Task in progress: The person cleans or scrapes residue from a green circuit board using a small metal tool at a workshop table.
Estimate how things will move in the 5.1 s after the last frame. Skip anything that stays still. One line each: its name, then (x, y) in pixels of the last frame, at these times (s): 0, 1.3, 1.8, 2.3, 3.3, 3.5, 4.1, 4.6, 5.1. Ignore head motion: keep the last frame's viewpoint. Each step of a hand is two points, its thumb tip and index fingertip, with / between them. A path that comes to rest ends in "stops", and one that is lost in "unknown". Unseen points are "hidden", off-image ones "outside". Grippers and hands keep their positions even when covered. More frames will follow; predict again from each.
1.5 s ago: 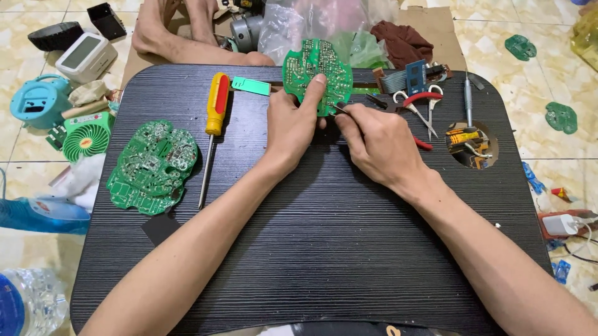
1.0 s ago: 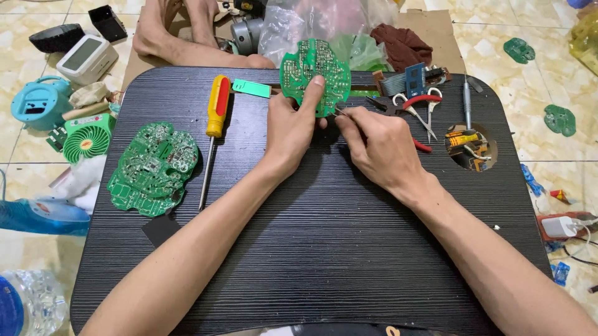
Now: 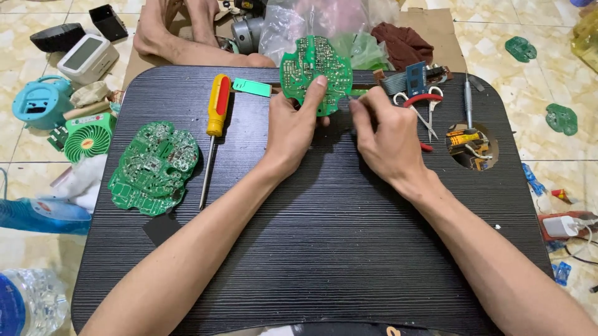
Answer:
green circuit board: (316, 75) (325, 80) (326, 86) (327, 87) (331, 83) (331, 84) (323, 82) (326, 84) (330, 86)
metal tweezers: hidden (361, 119) (361, 120) (353, 123) (347, 134) (346, 134) (353, 125) (360, 122) (351, 121)
left hand: (324, 77)/(328, 98) (343, 106)/(327, 88) (340, 106)/(332, 98) (349, 102)/(346, 112) (346, 100)/(338, 111) (346, 102)/(341, 110) (342, 95)/(332, 99) (343, 99)/(333, 105) (348, 101)/(340, 120)

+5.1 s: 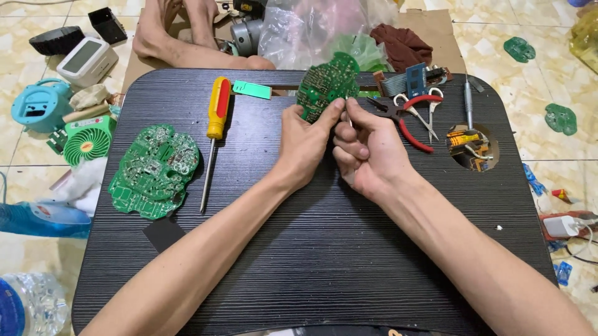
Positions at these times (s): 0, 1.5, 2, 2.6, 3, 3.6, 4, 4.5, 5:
metal tweezers: (349, 121) (339, 133) (347, 124) (373, 106) (359, 105) (356, 110) (359, 110) (353, 111) (362, 110)
left hand: (346, 102)/(338, 121) (336, 95)/(333, 108) (334, 95)/(333, 107) (337, 92)/(326, 94) (327, 81)/(333, 96) (324, 86)/(328, 97) (331, 85)/(330, 100) stops
right hand: (351, 94)/(354, 113) (346, 93)/(342, 113) (347, 91)/(352, 109) (356, 105)/(357, 95) (356, 107)/(351, 96) (356, 112)/(358, 117) (353, 111)/(353, 110) (354, 109)/(357, 122) (355, 109)/(354, 114)

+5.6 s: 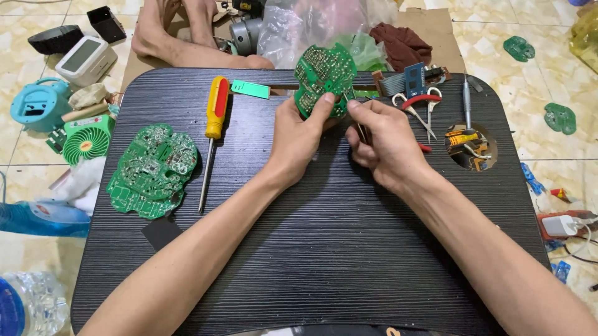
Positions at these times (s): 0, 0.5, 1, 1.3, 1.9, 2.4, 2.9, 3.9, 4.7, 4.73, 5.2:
green circuit board: (325, 80) (324, 86) (321, 82) (327, 83) (332, 81) (340, 74) (342, 78) (333, 75) (336, 79) stops
metal tweezers: (358, 119) (351, 119) (356, 118) (361, 108) (366, 107) (368, 106) (366, 108) (363, 110) (358, 109) stops
left hand: (329, 96)/(333, 95) (339, 109)/(327, 83) (333, 101)/(320, 90) (337, 98)/(331, 95) (341, 103)/(335, 96) (341, 103)/(339, 105) (341, 105)/(338, 108) (340, 104)/(335, 106) (338, 105)/(340, 111) (338, 105)/(340, 112) (340, 105)/(335, 113)
right hand: (352, 99)/(353, 115) (351, 102)/(348, 117) (353, 94)/(356, 110) (356, 98)/(360, 110) (357, 106)/(362, 113) (360, 107)/(362, 109) (356, 108)/(359, 110) (350, 108)/(356, 115) (343, 108)/(351, 121) (343, 108)/(350, 121) (349, 109)/(354, 118)

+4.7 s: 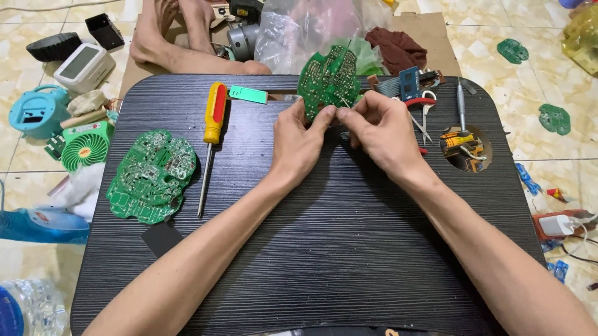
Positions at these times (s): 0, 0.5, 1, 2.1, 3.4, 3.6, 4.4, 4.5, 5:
left hand: (332, 109)/(334, 116) (334, 108)/(330, 116) (336, 106)/(329, 118) (339, 105)/(334, 114) (341, 101)/(337, 112) (338, 105)/(335, 112) (330, 94)/(331, 108) (331, 97)/(329, 109) (336, 103)/(329, 106)
right hand: (337, 112)/(345, 124) (344, 112)/(349, 121) stops

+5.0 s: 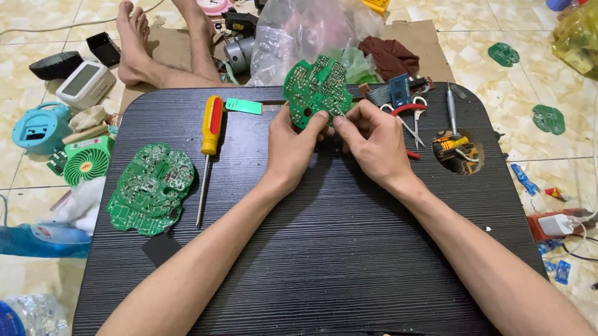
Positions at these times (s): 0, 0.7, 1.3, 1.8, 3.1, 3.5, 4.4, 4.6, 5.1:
metal tweezers: (342, 116) (353, 107) (361, 100) (367, 96) (362, 100) (361, 100) (342, 116) stops
left hand: (325, 112)/(319, 114) (316, 103)/(318, 113) (307, 91)/(311, 99) (324, 103)/(317, 102) (314, 106)/(288, 84) (313, 104)/(290, 85) (322, 111)/(306, 97) (329, 113)/(315, 102) (331, 113)/(326, 107)
right hand: (337, 120)/(340, 129) (340, 112)/(341, 122) (356, 100)/(351, 102) (360, 94)/(352, 93) (349, 100)/(344, 96) (349, 100)/(345, 97) (336, 119)/(338, 125) stops

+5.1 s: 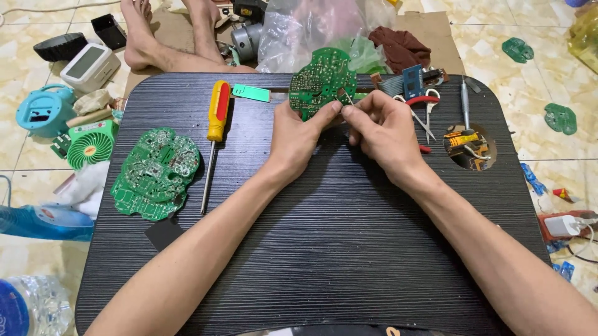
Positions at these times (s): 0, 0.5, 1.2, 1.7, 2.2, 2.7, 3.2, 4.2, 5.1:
green circuit board: (323, 84) (325, 88) (328, 90) (331, 85) (337, 93) (332, 89) (323, 82) (327, 88) (326, 88)
metal tweezers: (353, 105) (353, 107) (355, 110) (361, 106) (359, 111) (355, 110) (364, 117) (354, 110) (352, 106)
left hand: (343, 104)/(338, 97) (340, 108)/(337, 108) (344, 111)/(342, 119) (345, 107)/(336, 109) (349, 117)/(339, 129) (347, 110)/(339, 119) (335, 99)/(324, 106) (338, 110)/(336, 119) (339, 107)/(331, 116)
right hand: (348, 110)/(349, 118) (344, 111)/(349, 120) (348, 113)/(354, 121) (351, 113)/(357, 120) (356, 118)/(361, 122) (348, 113)/(354, 124) (351, 102)/(355, 114) (340, 114)/(347, 122) (344, 109)/(354, 120)

